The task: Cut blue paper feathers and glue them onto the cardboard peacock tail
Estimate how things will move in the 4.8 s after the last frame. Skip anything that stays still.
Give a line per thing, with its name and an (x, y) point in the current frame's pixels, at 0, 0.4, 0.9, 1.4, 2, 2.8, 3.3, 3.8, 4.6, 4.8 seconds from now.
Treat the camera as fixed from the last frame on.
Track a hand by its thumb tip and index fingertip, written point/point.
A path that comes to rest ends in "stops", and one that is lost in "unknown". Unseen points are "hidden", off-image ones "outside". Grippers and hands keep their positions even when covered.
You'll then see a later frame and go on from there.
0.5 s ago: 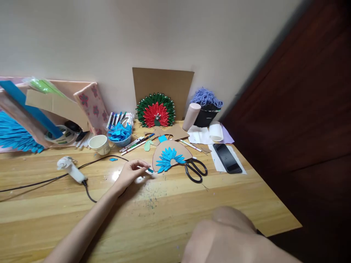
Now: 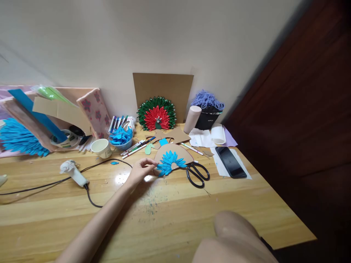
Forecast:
cardboard peacock tail with blue feathers: (172, 159) (172, 158) (171, 157) (166, 172) (162, 182) (157, 184) (159, 190) stops
small blue paper feather: (158, 167) (166, 156) (167, 151) (165, 153) (163, 155) (160, 159) (164, 172) stops
left hand: (156, 165)/(155, 165) (163, 157)/(162, 156) (165, 151)/(162, 150) (162, 150)/(161, 149) (162, 154)/(162, 150) (158, 157)/(157, 152) (166, 169)/(167, 166) stops

